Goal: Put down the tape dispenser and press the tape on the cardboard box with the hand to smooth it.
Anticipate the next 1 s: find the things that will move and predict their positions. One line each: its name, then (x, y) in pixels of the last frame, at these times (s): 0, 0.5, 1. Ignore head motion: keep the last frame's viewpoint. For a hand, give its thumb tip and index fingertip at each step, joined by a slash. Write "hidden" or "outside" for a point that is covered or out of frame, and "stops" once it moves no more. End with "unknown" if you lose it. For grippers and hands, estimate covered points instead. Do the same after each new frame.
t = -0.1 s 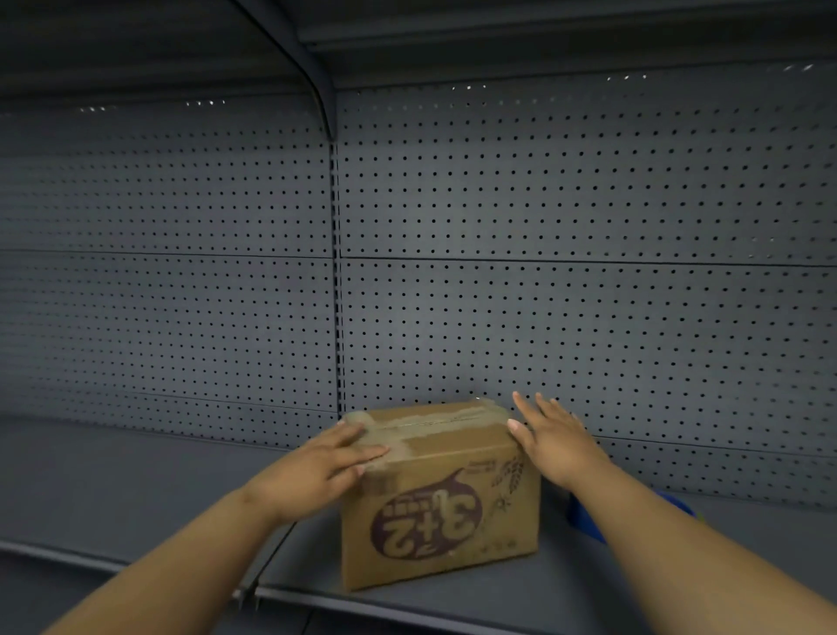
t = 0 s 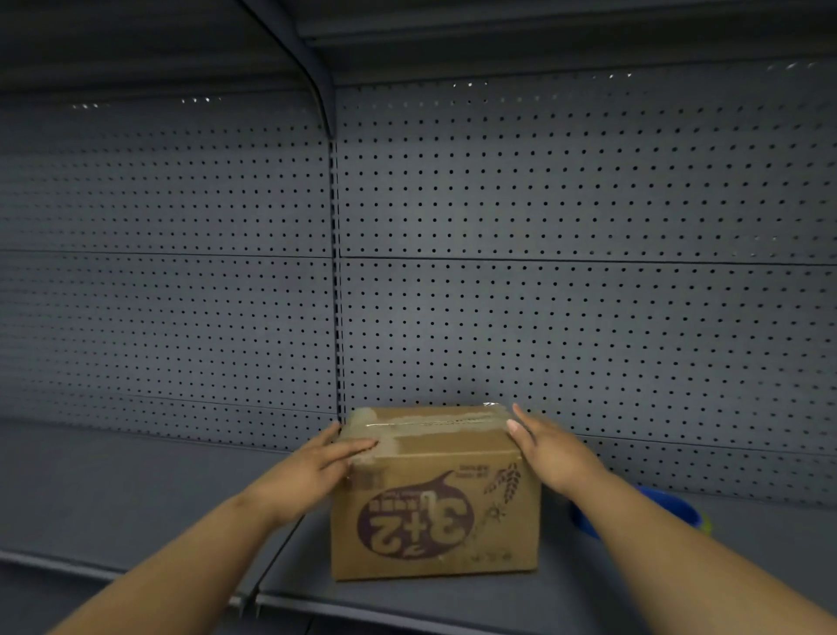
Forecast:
brown cardboard box: (435, 494) (461, 477) (464, 474)
left hand: (357, 451)/(379, 437) (401, 435)/(408, 417) (405, 431)/(409, 414)
right hand: (508, 420)/(514, 400) (535, 424)/(538, 411) (538, 421)/(538, 410)

